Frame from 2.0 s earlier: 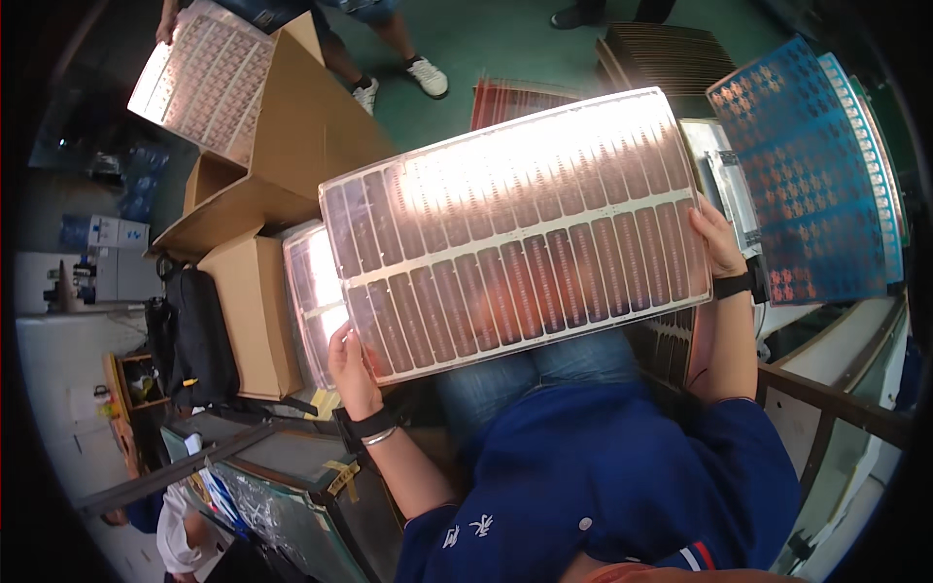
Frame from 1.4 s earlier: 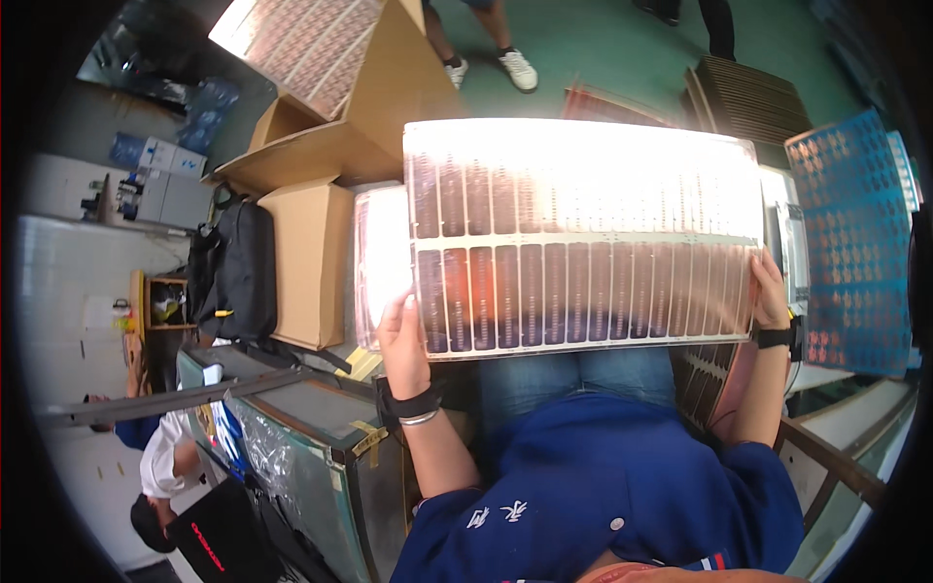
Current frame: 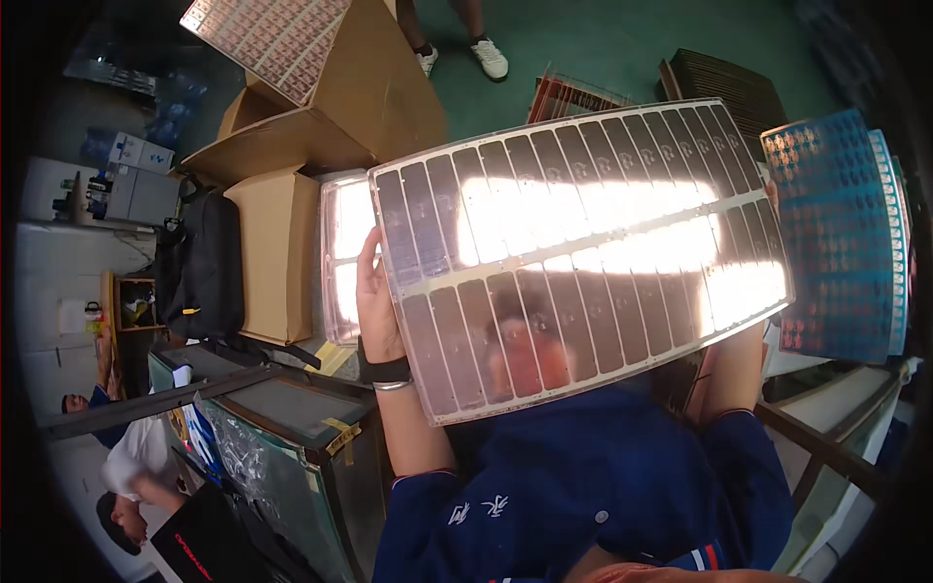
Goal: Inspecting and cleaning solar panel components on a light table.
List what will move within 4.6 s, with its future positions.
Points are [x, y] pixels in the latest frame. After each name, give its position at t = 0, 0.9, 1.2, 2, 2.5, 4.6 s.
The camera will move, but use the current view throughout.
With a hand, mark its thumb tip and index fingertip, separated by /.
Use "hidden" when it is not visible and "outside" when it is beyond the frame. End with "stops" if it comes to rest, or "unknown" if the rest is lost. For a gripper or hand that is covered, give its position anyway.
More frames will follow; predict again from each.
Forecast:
copper circuit panel: [590, 243] [773, 124] [832, 172] [691, 213] stops
left hand: [398, 259]/[379, 228] [393, 252]/[382, 220] [419, 273]/[417, 248] [420, 291]/[422, 272] [376, 299]/[371, 284] [345, 309]/[333, 301]
right hand: [766, 201]/[745, 174] [877, 273]/[882, 250] [880, 261]/[886, 240] [722, 210]/[727, 200] [742, 212]/[747, 191] [730, 239]/[739, 212]

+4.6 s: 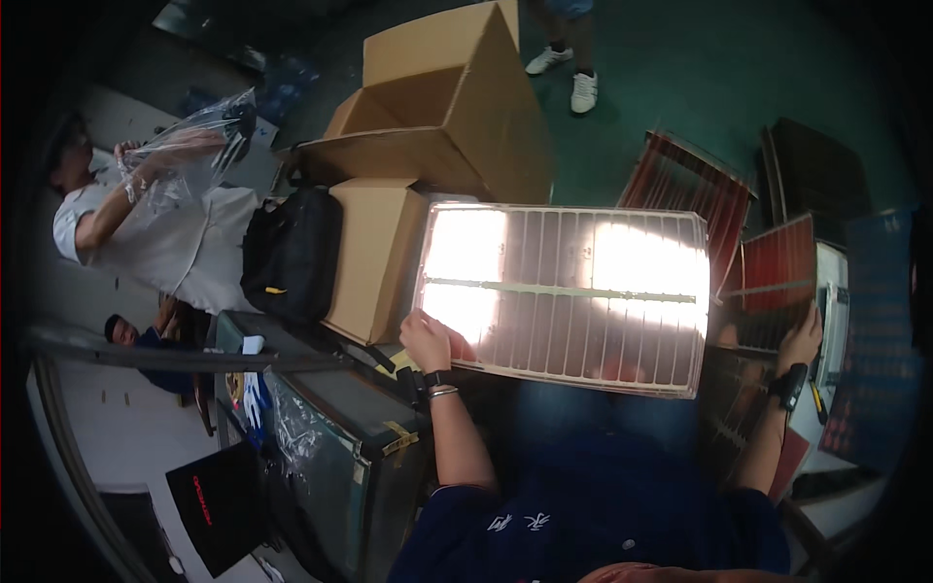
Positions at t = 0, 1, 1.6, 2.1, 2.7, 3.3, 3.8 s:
copper circuit panel: [561, 291] [561, 291] [561, 291] [561, 291] [561, 291] [553, 288] [589, 273]
wire rack of red boards: [685, 192] [684, 206] [674, 214] [645, 165] [648, 151] stops
left hand: [429, 320]/[420, 310] [412, 326]/[404, 315] [407, 335]/[395, 330] [407, 335]/[397, 329] [411, 315]/[405, 315] [403, 296]/[401, 300] [420, 298]/[428, 296]
right hand: [801, 325]/[814, 299] [709, 307]/[712, 314] [709, 302]/[711, 301] [676, 250]/[677, 250] [711, 315]/[714, 290] [689, 323]/[691, 295] [757, 304]/[756, 287]

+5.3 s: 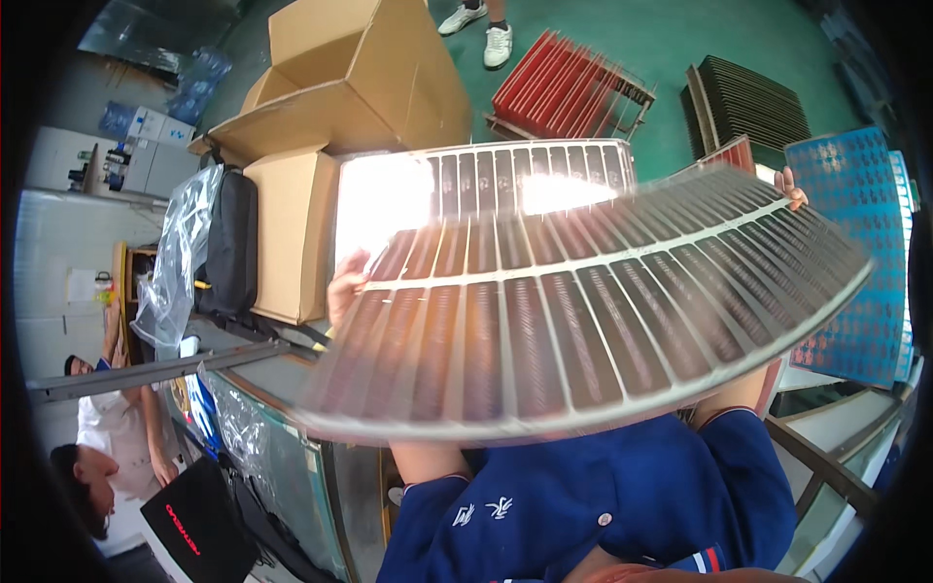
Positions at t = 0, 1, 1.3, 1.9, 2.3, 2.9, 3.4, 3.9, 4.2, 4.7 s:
copper circuit panel: [598, 265] [573, 242] [572, 241] [589, 237] [610, 232] [605, 231] [605, 229] [600, 229] [561, 233] [535, 242]
left hand: [372, 281]/[361, 268] [414, 289]/[408, 259] [413, 287]/[408, 261] [401, 294]/[400, 268] [391, 293]/[387, 269] [377, 297]/[367, 272] [369, 296]/[362, 270] [363, 289]/[353, 266] [357, 271]/[351, 251] [345, 273]/[339, 262]
right hand: [787, 196]/[784, 185] [743, 194]/[733, 178] [747, 196]/[737, 179] [760, 204]/[750, 182] [761, 201]/[751, 180] [762, 216]/[739, 196] [758, 215]/[737, 196] [744, 221]/[723, 200] [692, 230]/[681, 211] [657, 238]/[650, 221]

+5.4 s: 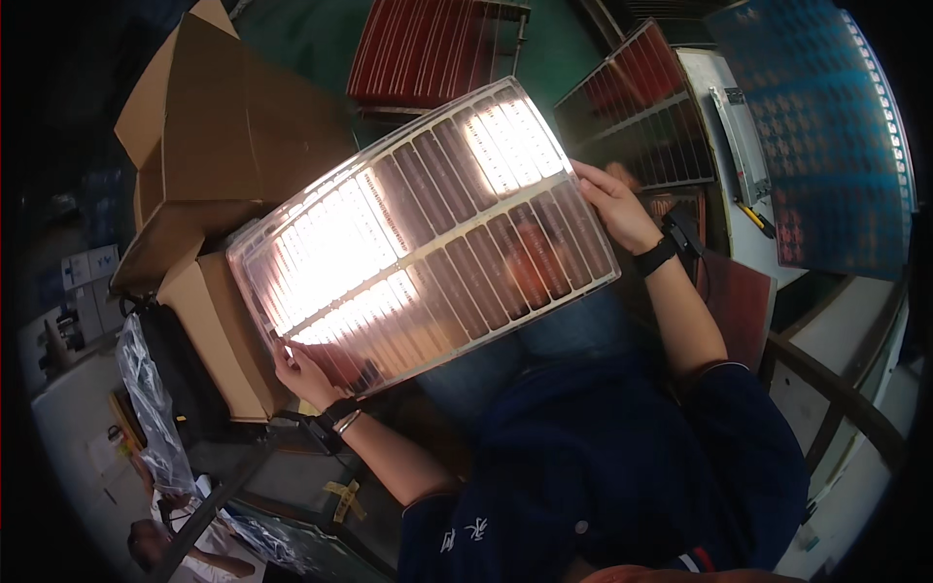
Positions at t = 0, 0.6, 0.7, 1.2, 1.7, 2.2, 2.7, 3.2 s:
blue circuit board with copper pads: [819, 138] [819, 138] [819, 138] [819, 138] [808, 111] [819, 160] [865, 254] [901, 331]
left hand: [292, 351]/[279, 340] [391, 310]/[380, 283] [462, 296]/[469, 266] [519, 297]/[531, 274] [525, 290]/[536, 270] [534, 289]/[548, 273] [559, 288]/[578, 274] [600, 295]/[616, 284]
right hand: [582, 183]/[565, 164] [585, 183]/[568, 164] [586, 184]/[571, 162] [862, 187]/[877, 170] [864, 225]/[867, 220] [839, 249]/[848, 232] [856, 302]/[875, 280] [851, 385]/[870, 376]

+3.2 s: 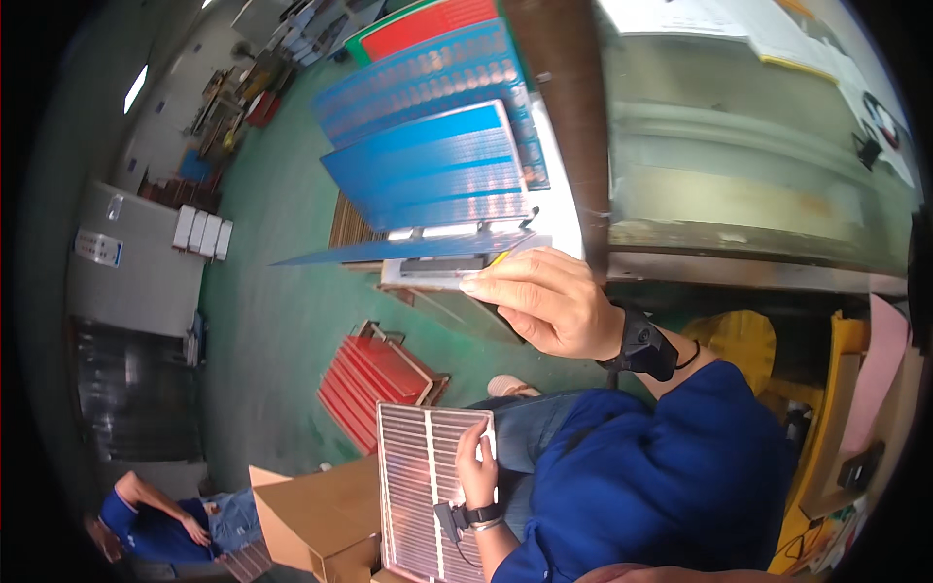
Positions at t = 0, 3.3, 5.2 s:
left hand: [482, 437]/[484, 422] [493, 409]/[491, 414] [490, 422]/[489, 418]

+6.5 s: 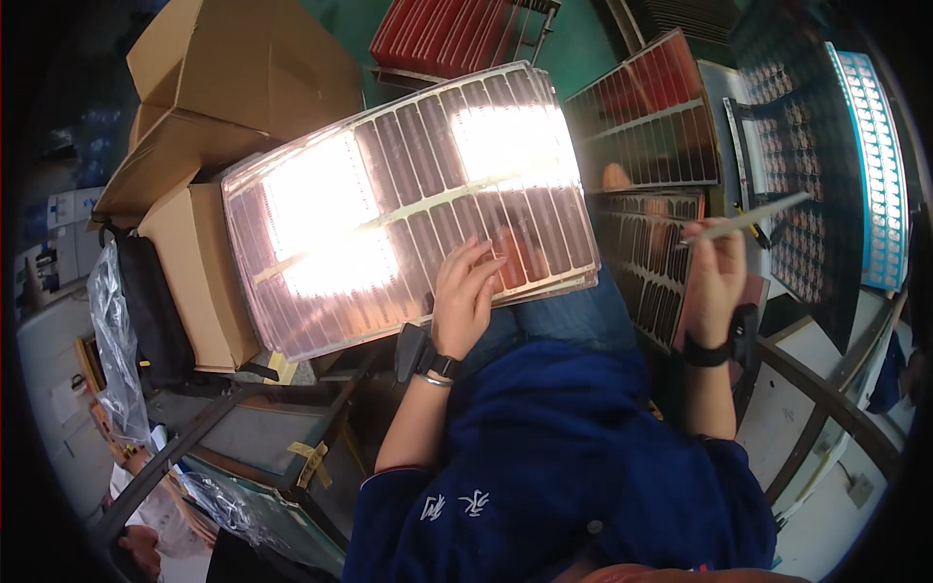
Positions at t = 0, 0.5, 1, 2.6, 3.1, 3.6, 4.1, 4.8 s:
white pen-shaped scraper: [746, 219] [628, 221] [613, 242] stops
left hand: [488, 278]/[499, 263] [535, 276]/[550, 255] [563, 249]/[570, 222] stops
right hand: [703, 244]/[710, 224] [595, 213]/[599, 205] [579, 214]/[588, 210] stops

